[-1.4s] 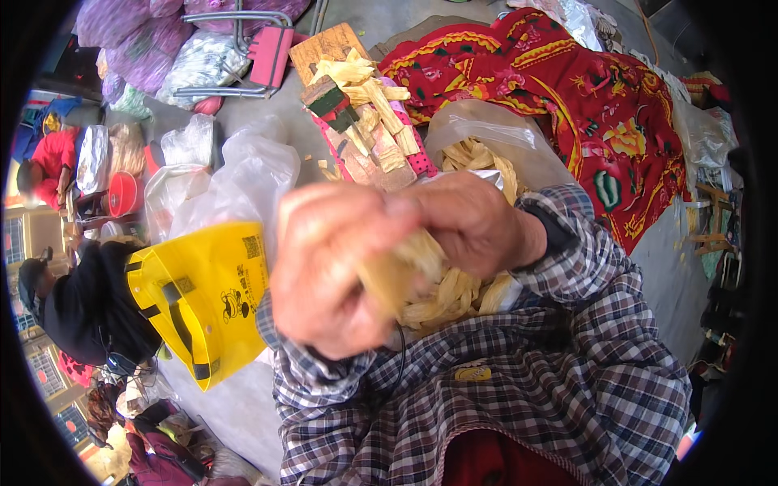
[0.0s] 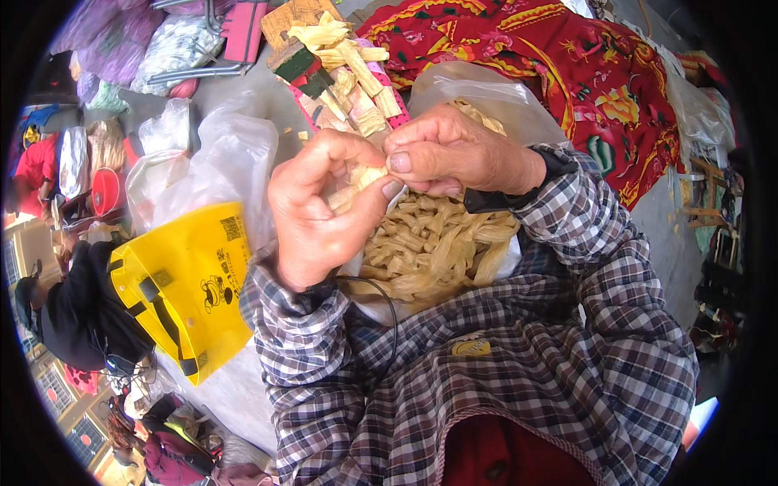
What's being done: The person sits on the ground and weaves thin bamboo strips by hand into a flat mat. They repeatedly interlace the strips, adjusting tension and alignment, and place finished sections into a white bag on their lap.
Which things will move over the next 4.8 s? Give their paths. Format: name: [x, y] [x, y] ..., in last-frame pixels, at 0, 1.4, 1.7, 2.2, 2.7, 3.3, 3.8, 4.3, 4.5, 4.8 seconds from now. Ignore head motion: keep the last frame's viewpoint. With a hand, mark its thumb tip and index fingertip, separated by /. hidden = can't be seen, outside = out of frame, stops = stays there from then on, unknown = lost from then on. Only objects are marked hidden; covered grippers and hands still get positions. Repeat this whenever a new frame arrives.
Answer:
long pale yellow strip: hidden [504, 226] [504, 226] [486, 215] [484, 161] [524, 153] [436, 97] [404, 144] [393, 139] [384, 125]
left hand: [390, 185]/[373, 164] [407, 173]/[395, 203] [447, 215]/[419, 222] [438, 245]/[433, 235] [416, 151]/[420, 153] [406, 221]/[416, 206] [382, 161]/[390, 174] [370, 155]/[379, 162] [366, 152]/[372, 156] [353, 141]/[367, 153]
right hand: [390, 163]/[414, 197] [421, 168]/[419, 174] [414, 131]/[405, 137] [405, 128]/[402, 141] [408, 136]/[406, 160] outside/[581, 52] [415, 22]/[405, 36] [402, 109]/[420, 134] [396, 104]/[430, 131] [394, 101]/[394, 148]

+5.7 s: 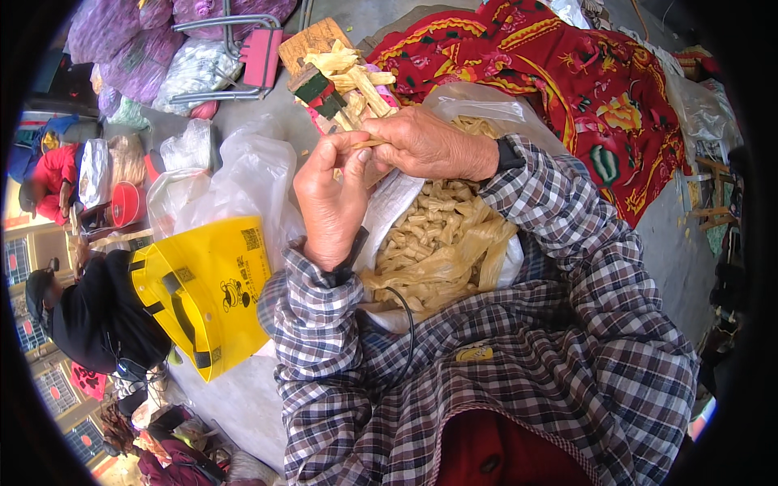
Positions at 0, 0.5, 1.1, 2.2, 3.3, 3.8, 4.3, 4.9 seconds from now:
long pale yellow strip: [367, 143] [359, 163] [358, 146] [360, 154] [365, 140] [376, 153] [350, 120] [372, 135]
left hand: [363, 151]/[359, 138] [346, 141]/[355, 140] [352, 152]/[337, 141] [331, 161]/[332, 179] [342, 149]/[345, 158] [379, 158]/[375, 150] [331, 133]/[331, 132] [375, 156]/[354, 146]
right hand: [375, 157]/[369, 148] [368, 162]/[361, 141] [368, 139]/[359, 152] [372, 144]/[364, 137] [377, 118]/[398, 150] [372, 123]/[384, 135] [362, 97]/[370, 103] [372, 121]/[380, 121]

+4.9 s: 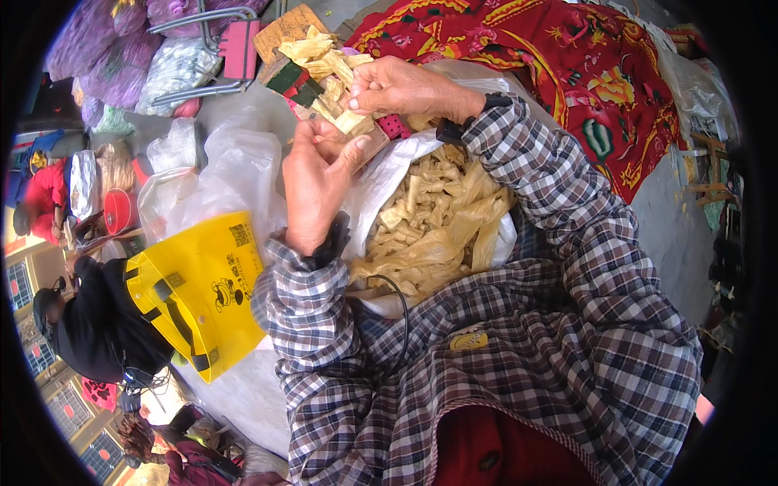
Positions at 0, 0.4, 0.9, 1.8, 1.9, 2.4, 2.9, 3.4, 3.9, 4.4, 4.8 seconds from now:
long pale yellow strip: [353, 120] [323, 108] [332, 104] [333, 135] [338, 125] [329, 128] [329, 124] [327, 138] [324, 133] [318, 125] [331, 130]
left hand: [356, 141]/[335, 133] [284, 130]/[289, 140] [319, 123]/[337, 141] [317, 127]/[325, 113] [329, 132]/[325, 115] [327, 133]/[319, 129] [316, 129]/[321, 155] [293, 154]/[298, 184] [340, 139]/[335, 130] [317, 141]/[306, 124] [347, 141]/[342, 158]
right hand: [351, 106]/[360, 105] [353, 107]/[371, 120] [338, 120]/[326, 103] [336, 138]/[327, 119] [341, 131]/[335, 117] [342, 128]/[329, 133] [346, 120]/[325, 119] [344, 118]/[359, 124] [338, 130]/[349, 135] [336, 117]/[342, 128] [337, 132]/[337, 140]

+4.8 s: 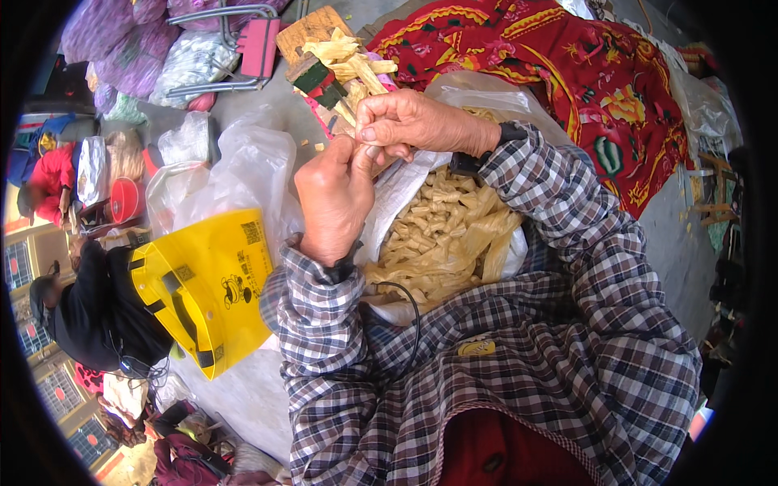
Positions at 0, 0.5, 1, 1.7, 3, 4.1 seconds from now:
long pale yellow strip: [355, 134] [361, 128] [349, 111] [376, 132] [359, 122] [356, 146]
left hand: [370, 146]/[364, 163] [352, 133]/[354, 135] [336, 122]/[336, 123] [388, 152]/[366, 148] [351, 132]/[347, 134] [336, 123]/[345, 123]
right hand: [362, 136]/[361, 144] [374, 126]/[379, 130] [371, 96]/[373, 99] [377, 123]/[387, 127] [362, 138]/[353, 125] [361, 144]/[354, 127]

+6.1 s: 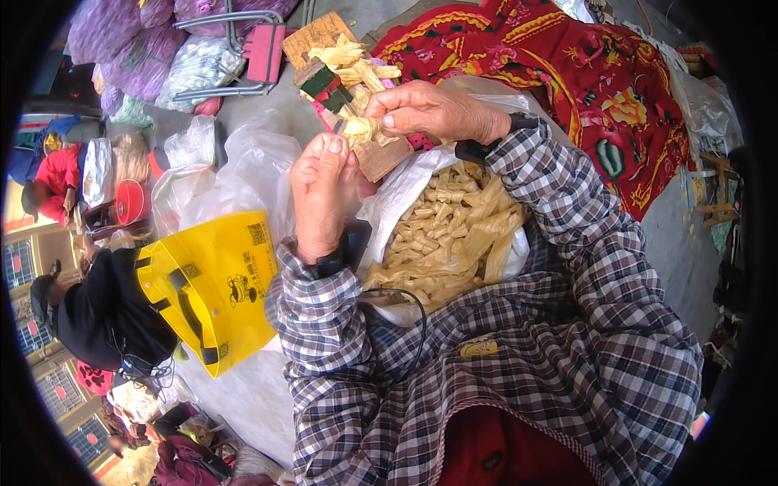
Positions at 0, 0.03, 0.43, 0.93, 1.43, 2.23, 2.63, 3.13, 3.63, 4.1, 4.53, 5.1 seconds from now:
long pale yellow strip: [359, 129] [359, 128] [359, 128] [373, 123] [369, 147] [356, 113] [372, 116] [363, 133] [361, 92] [364, 108] [358, 126] [360, 130]
left hand: [334, 135]/[345, 156] [335, 135]/[347, 155] [352, 135]/[358, 161] [362, 136]/[365, 159] [369, 150]/[360, 145] [345, 127]/[340, 125] [380, 144]/[368, 141] [366, 134]/[368, 142] [314, 128]/[326, 143] [355, 130]/[365, 147] [361, 136]/[346, 123] [355, 130]/[352, 125]
right hand: [384, 123]/[373, 134] [384, 123]/[373, 134] [370, 124]/[376, 131] [370, 96]/[370, 101] [361, 128]/[363, 128] [372, 101]/[379, 96] [377, 106]/[384, 108] [372, 127]/[386, 142] [394, 59]/[383, 90] [370, 124]/[360, 107] [372, 145]/[373, 136] [372, 136]/[367, 118]

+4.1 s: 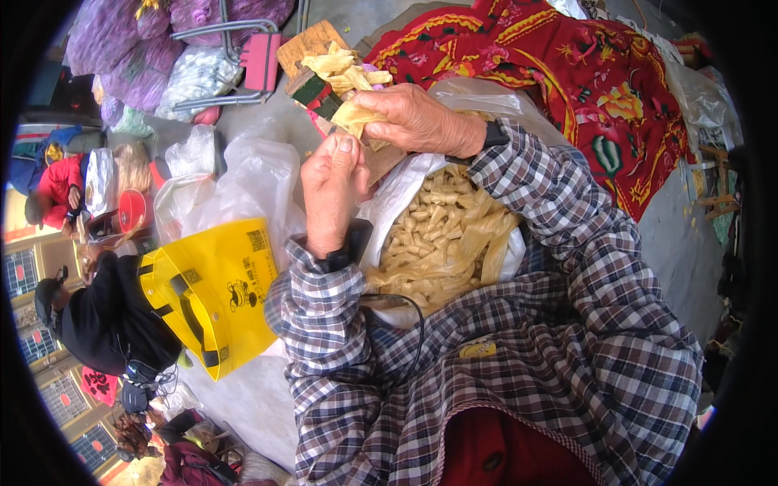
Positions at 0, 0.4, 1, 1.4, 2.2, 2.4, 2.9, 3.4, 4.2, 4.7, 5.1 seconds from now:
long pale yellow strip: [355, 117] [350, 134] [353, 138] [352, 146] [343, 133] [364, 133] [364, 151] [354, 114] [360, 137] [360, 140] [359, 150]
left hand: [347, 138]/[357, 155] [354, 143]/[339, 131] [348, 138]/[345, 134] [336, 135]/[342, 131] [341, 140]/[337, 131] [342, 143]/[358, 139] [346, 166]/[353, 169] [361, 137]/[375, 135] [347, 137]/[351, 133] [350, 141]/[354, 126] [346, 148]/[333, 133]
right hand: [362, 132]/[351, 115] [365, 152]/[366, 143] [364, 143]/[359, 126] [358, 149]/[348, 134] [357, 131]/[365, 149] [377, 111]/[388, 141] [381, 133]/[394, 135] [362, 101]/[339, 109] [371, 155]/[370, 148] [365, 143]/[357, 128] [364, 148]/[359, 156]

